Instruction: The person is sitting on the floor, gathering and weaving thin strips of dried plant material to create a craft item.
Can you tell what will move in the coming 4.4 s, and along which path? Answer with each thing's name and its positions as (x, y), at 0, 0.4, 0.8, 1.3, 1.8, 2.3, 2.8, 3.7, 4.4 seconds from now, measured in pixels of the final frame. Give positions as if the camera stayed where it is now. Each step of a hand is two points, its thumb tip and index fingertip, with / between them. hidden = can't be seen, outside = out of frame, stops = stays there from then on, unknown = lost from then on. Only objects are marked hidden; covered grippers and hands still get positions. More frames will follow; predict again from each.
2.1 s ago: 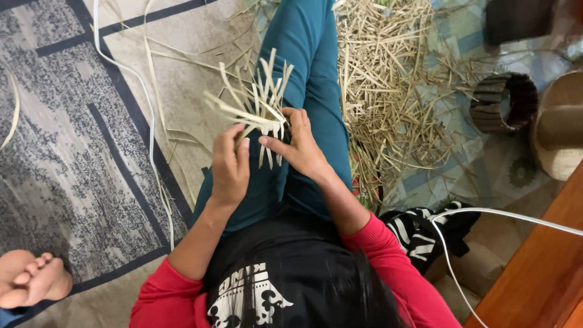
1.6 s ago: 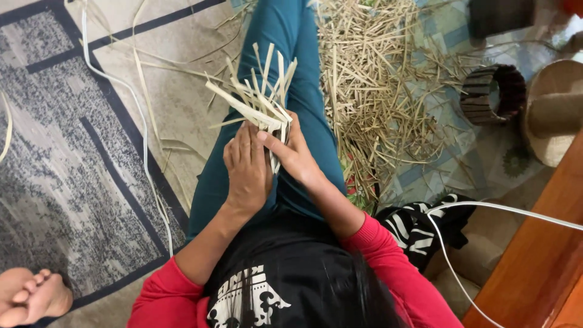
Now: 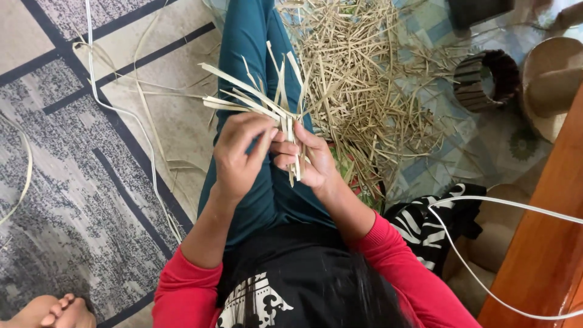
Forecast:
bundle of dried plant strips: (281, 114) (288, 116) (269, 121) (251, 110) (243, 126) (241, 126) (242, 125) (238, 127) (239, 134)
left hand: (278, 127)/(274, 118) (272, 145)/(285, 135) (303, 154)/(243, 101) (253, 99)/(238, 78) (244, 110)/(244, 92) (246, 155)/(240, 148) (260, 146)/(247, 141) (255, 142)/(241, 141) (257, 137)/(247, 149)
right hand: (298, 121)/(281, 126) (287, 141)/(282, 133) (267, 140)/(280, 113) (259, 149)/(276, 104) (265, 167)/(263, 135) (268, 161)/(266, 124) (263, 158)/(265, 125) (266, 159)/(262, 123) (263, 192)/(261, 142)

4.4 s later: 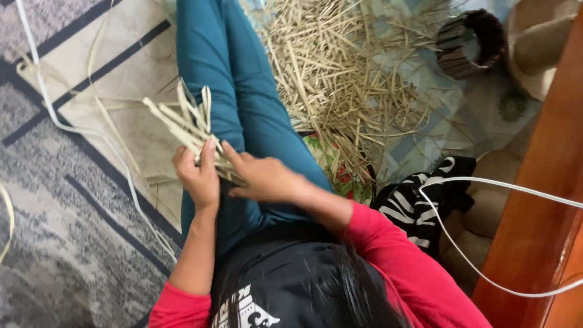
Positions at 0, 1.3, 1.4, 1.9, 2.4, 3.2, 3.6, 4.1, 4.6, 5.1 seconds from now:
bundle of dried plant strips: (200, 138) (186, 145) (183, 149) (179, 148) (178, 147) (190, 156) (195, 154) (216, 154) (209, 150) (216, 151)
tangled handful of loose dried strips: hidden hidden hidden (302, 37) (300, 48) (240, 97) (248, 101) (252, 100) (241, 91) (241, 91)
left hand: (218, 140)/(210, 153) (202, 149)/(200, 154) (201, 152)/(195, 157) (194, 156)/(192, 156) (196, 147)/(191, 156) (211, 155)/(208, 160) (213, 154)/(211, 160) (233, 155)/(230, 162) (226, 157)/(219, 152) (233, 158)/(225, 154)
right hand: (237, 194)/(227, 143) (290, 91)/(316, 56) (287, 104)/(304, 54) (300, 83)/(292, 16) (323, 78)/(318, 70) (262, 138)/(241, 87) (338, 95)/(338, 85) (300, 116)/(301, 113) (352, 79)/(372, 51) (276, 62)/(270, 53)

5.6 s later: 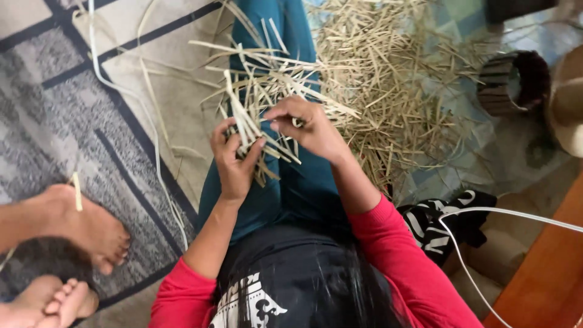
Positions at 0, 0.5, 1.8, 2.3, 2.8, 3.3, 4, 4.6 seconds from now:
bundle of dried plant strips: (248, 132) (250, 140) (244, 143) (243, 142) (246, 141) (243, 143) (237, 147) (236, 146)
left hand: (265, 139)/(251, 143) (245, 138)/(250, 142) (230, 137)/(229, 127) (241, 145)/(245, 140) (243, 147)/(248, 143) (247, 148)/(242, 144) (240, 141)/(227, 146) (234, 148)/(231, 148)
right hand: (272, 127)/(267, 119) (262, 137)/(262, 128) (259, 139)/(252, 138) (258, 141)/(253, 141) (255, 140)/(250, 131) (249, 144)/(244, 142) (239, 147)/(239, 145) (247, 147)/(241, 143)

